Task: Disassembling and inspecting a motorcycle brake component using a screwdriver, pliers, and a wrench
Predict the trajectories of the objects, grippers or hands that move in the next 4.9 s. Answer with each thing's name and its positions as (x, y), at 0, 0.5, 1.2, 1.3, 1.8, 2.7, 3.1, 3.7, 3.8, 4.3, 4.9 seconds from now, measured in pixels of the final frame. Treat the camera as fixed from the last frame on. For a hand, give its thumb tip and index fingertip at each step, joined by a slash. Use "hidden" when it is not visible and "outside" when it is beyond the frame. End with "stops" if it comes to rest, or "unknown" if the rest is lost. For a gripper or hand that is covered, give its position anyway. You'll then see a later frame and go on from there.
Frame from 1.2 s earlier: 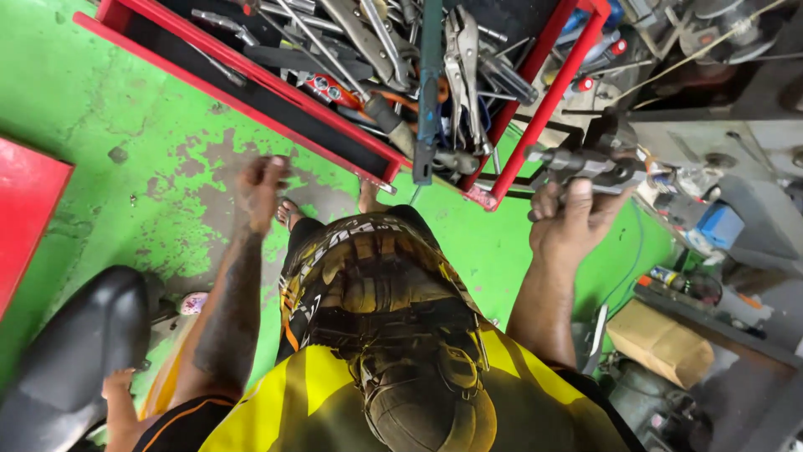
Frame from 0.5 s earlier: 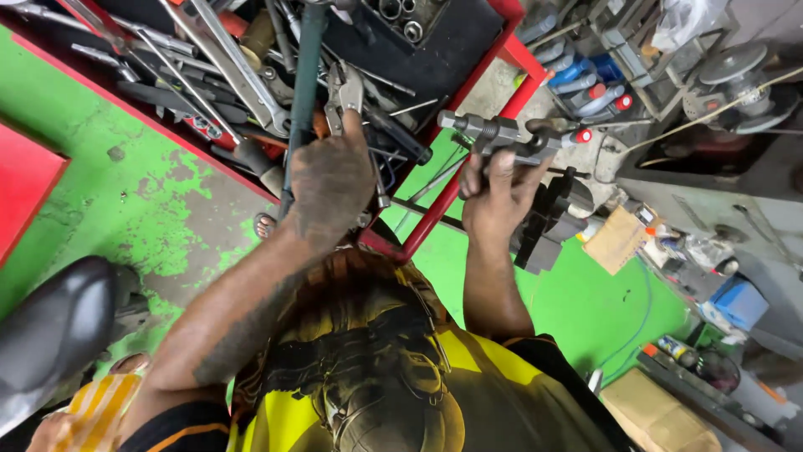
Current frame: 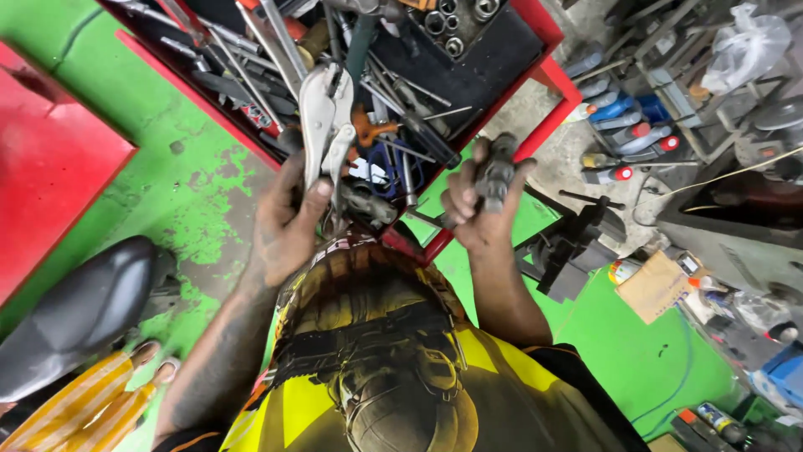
silver locking pliers: (324, 136) (352, 202) (327, 180) (284, 184) (196, 172) (178, 142) (170, 136) (164, 124) (160, 133) (175, 221) (169, 198)
dark metal component with hex-ended shaft: (496, 173) (392, 246) (359, 222) (334, 222) (262, 209) (266, 160) (263, 157) (270, 119) (257, 160) (211, 269) (211, 271)
left hand: (333, 187)/(335, 162) (333, 240)/(315, 204) (223, 236)/(242, 251) (195, 283)/(190, 255) (80, 276)/(148, 276) (71, 297)/(112, 271) (72, 294)/(128, 268) (57, 316)/(91, 295) (77, 306)/(99, 277) (92, 315)/(145, 308) (188, 256)/(201, 218)
right hand: (534, 167)/(481, 163) (383, 202)/(369, 190) (342, 184)/(349, 152) (306, 183)/(314, 156) (212, 170)/(238, 142) (209, 116)/(226, 105) (202, 115)/(219, 111) (240, 89)/(222, 63) (200, 123)/(196, 102) (174, 241)/(185, 224) (172, 237)/(197, 231)

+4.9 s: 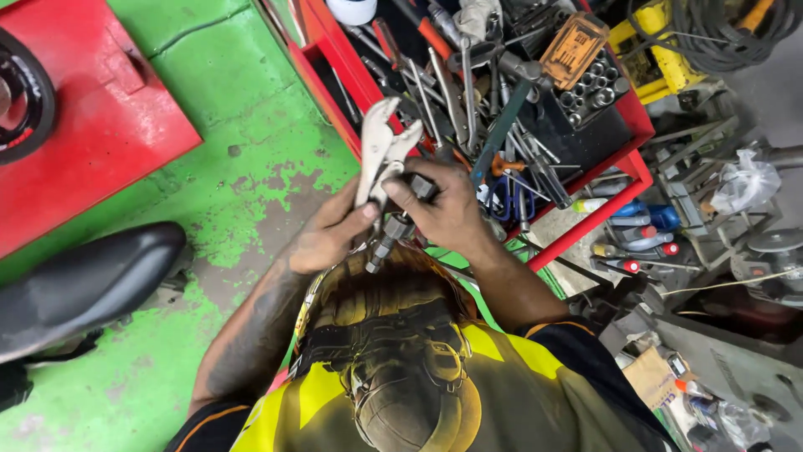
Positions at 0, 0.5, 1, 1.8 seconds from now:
silver locking pliers: (380, 157) (379, 179) (397, 169) (408, 123)
dark metal component with hex-ended shaft: (397, 223) (451, 124) (444, 136) (399, 211)
left hand: (370, 210)/(384, 183) (361, 204)/(359, 161) (366, 186)/(378, 137) (358, 150)/(364, 111)
right hand: (381, 186)/(392, 189) (484, 94)/(470, 102) (492, 121)/(479, 113) (393, 159)/(388, 141)

